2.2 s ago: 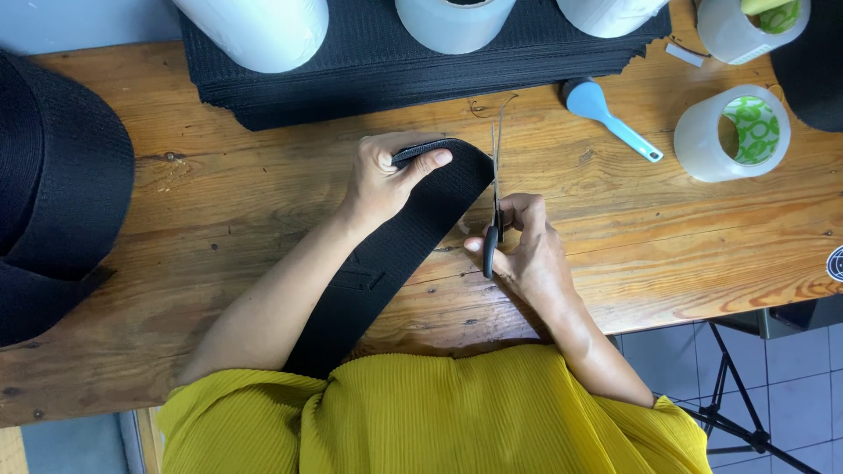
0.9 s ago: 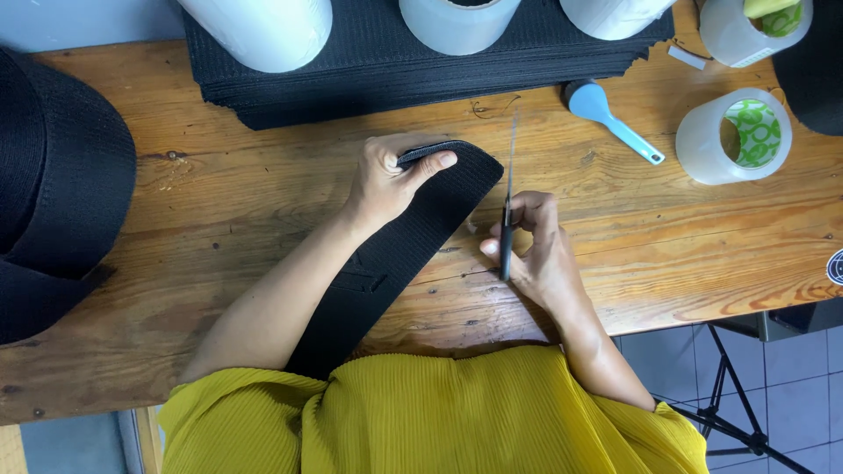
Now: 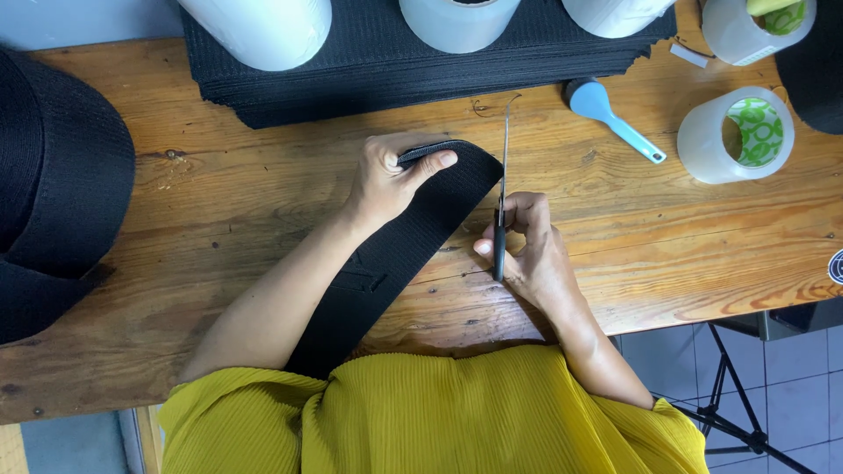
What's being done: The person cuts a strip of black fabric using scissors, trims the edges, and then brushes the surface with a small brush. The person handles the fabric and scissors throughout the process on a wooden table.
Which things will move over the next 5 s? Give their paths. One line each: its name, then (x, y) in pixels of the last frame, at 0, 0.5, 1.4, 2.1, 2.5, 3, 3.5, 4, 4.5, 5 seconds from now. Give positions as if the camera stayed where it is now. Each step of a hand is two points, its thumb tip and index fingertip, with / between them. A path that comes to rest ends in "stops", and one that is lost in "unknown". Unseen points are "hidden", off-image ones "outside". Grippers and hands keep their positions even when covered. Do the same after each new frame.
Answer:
black-handled scissors: (502, 208) (503, 208) (509, 212) (517, 214) (569, 149) (563, 157) stops
black strip with logo cutout: (369, 273) (368, 273) (368, 273) (367, 273) (361, 267) (265, 248) stops
left hand: (452, 151)/(457, 141) (454, 153)/(457, 145) (457, 153)/(460, 145) (454, 155)/(457, 145) (462, 143)/(455, 152) (467, 178)/(441, 179) (450, 175)/(434, 177) (463, 173)/(442, 176) (469, 173)/(430, 172) (467, 169)/(442, 168)
right hand: (474, 245)/(504, 212) (472, 244)/(506, 212) (486, 246)/(514, 211) (494, 251)/(516, 214) (551, 186)/(581, 150) (587, 184)/(588, 148) (497, 170)/(494, 153) (459, 163)/(469, 157) stops

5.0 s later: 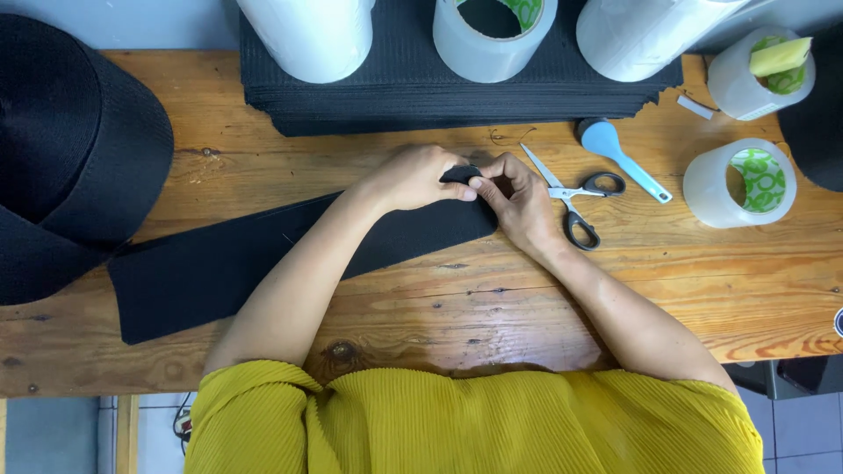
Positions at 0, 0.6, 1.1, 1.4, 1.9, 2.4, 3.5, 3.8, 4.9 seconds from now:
black strip with logo cutout: (277, 245) (282, 240) (282, 238) (289, 239) (290, 240) (287, 237) (294, 241) stops
left hand: (477, 189)/(453, 187) (470, 177)/(438, 190) (476, 167)/(436, 180) (476, 163)/(439, 180) (476, 166)/(441, 182) (476, 172)/(439, 182) (476, 178)/(444, 189) (478, 179)/(445, 195) (480, 178)/(445, 198)
right hand: (472, 180)/(481, 177) (476, 183)/(483, 179) (488, 192)/(487, 187) (488, 217)/(495, 232) (485, 217)/(500, 233) (484, 221)/(498, 237) (495, 231)/(497, 240) (496, 235)/(497, 242) (494, 236)/(501, 248)

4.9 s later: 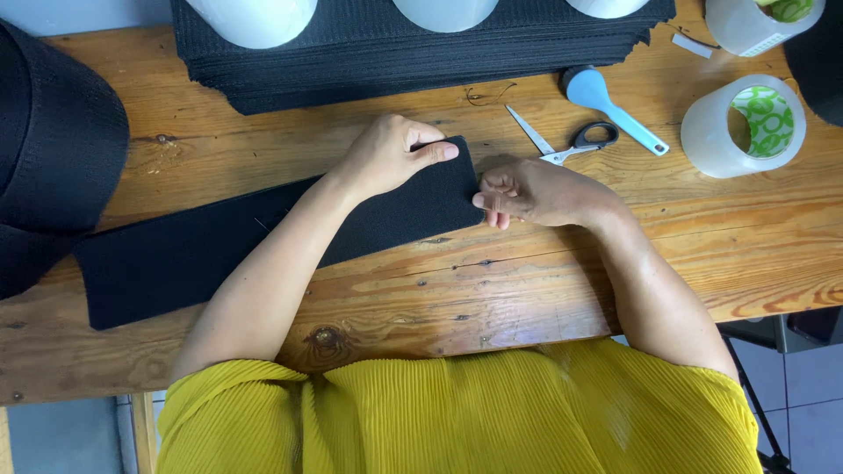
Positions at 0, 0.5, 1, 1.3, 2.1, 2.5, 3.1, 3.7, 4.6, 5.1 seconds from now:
left hand: (457, 144)/(422, 169) (458, 144)/(457, 154) (449, 136)/(453, 136) (450, 140)/(459, 141) (454, 140)/(454, 144) (451, 145)/(458, 145) (450, 147)/(456, 145) (454, 148)/(457, 150) stops
right hand: (478, 206)/(487, 219) (475, 213)/(488, 226) (469, 202)/(476, 217) (471, 206)/(474, 221) (475, 218)/(479, 230) (477, 218)/(484, 231) (478, 219)/(486, 234) (481, 222)/(487, 235) (581, 196)/(591, 142) (592, 174)/(593, 155)

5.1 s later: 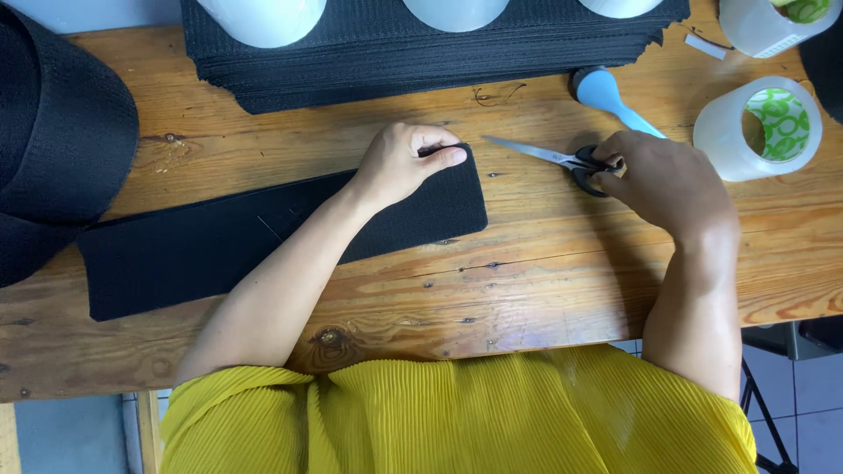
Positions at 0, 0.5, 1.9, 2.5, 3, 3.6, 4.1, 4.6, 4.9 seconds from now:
black-handled scissors: (569, 161) (566, 153) (506, 170) (502, 171) (499, 168) (501, 168) (503, 169) stops
right hand: (600, 178)/(600, 158) (588, 178)/(592, 160) (530, 203)/(539, 176) (516, 207)/(530, 179) (518, 205)/(532, 175) (521, 201)/(535, 173) (523, 205)/(541, 178) (522, 205)/(540, 181) (530, 205)/(543, 178)

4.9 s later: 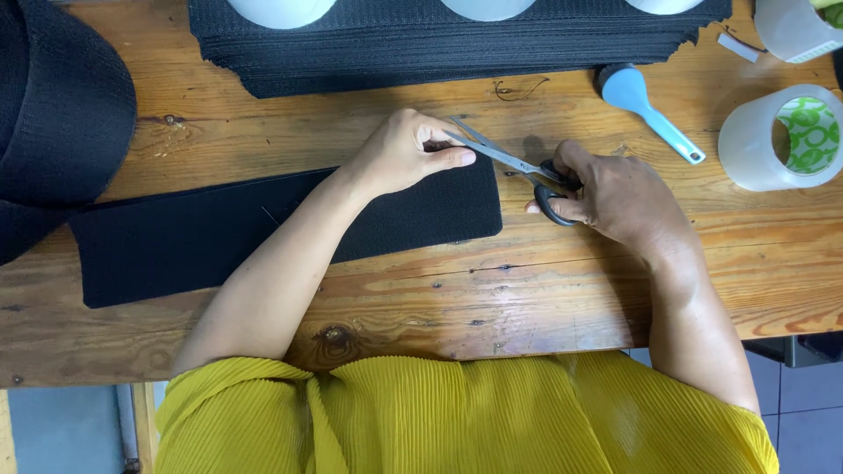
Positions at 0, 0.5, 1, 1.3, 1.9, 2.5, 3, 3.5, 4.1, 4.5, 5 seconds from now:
black-handled scissors: (527, 167) (526, 169) (524, 168) (523, 170) (524, 169) (519, 174) (519, 175) (520, 175) (575, 150) (573, 147) (583, 154)
left hand: (471, 158)/(474, 157) (470, 157)/(474, 155) (473, 165)/(473, 101) (476, 172)/(473, 62) (479, 174)/(477, 64) (478, 178)/(476, 64) (478, 177)/(479, 63) (478, 178)/(475, 61) (477, 175)/(487, 141) (475, 164)/(497, 150) (474, 151)/(484, 134)
right hand: (546, 206)/(561, 178) (550, 208)/(565, 179) (541, 206)/(566, 183) (545, 207)/(575, 185) (554, 203)/(571, 179) (539, 213)/(557, 181) (537, 216)/(561, 191) (541, 212)/(563, 190) (587, 190)/(619, 181) (590, 188)/(621, 168) (618, 191)/(643, 142)

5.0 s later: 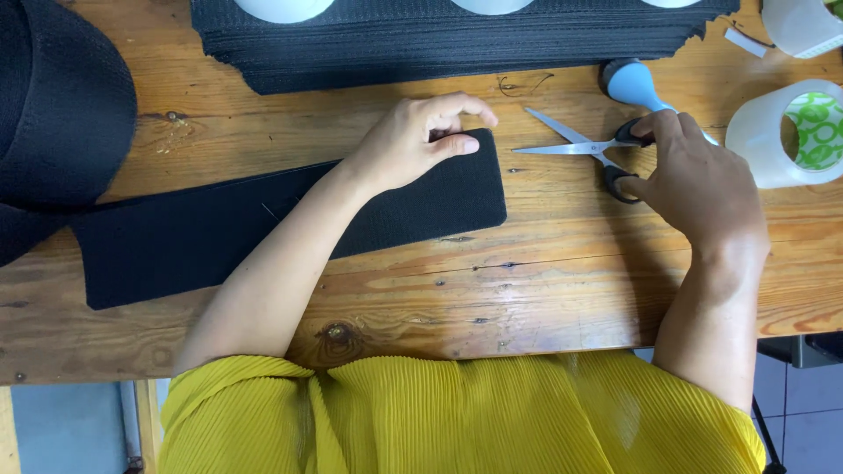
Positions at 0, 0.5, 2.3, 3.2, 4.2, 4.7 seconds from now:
black-handled scissors: (591, 147) (575, 160) stops
black strip with logo cutout: (282, 216) (281, 219) hidden (260, 186) stops
plain black fabric strip: hidden hidden (422, 222) (489, 217) (434, 233) (423, 237)
large roll of black fabric: (57, 115) (57, 115) (57, 115) (57, 115) (14, 109) outside
right hand: (625, 188)/(650, 138) (548, 163)/(541, 148) (593, 168)/(613, 165) (695, 122)/(702, 121) (632, 143)/(623, 131) (611, 146)/(605, 125)

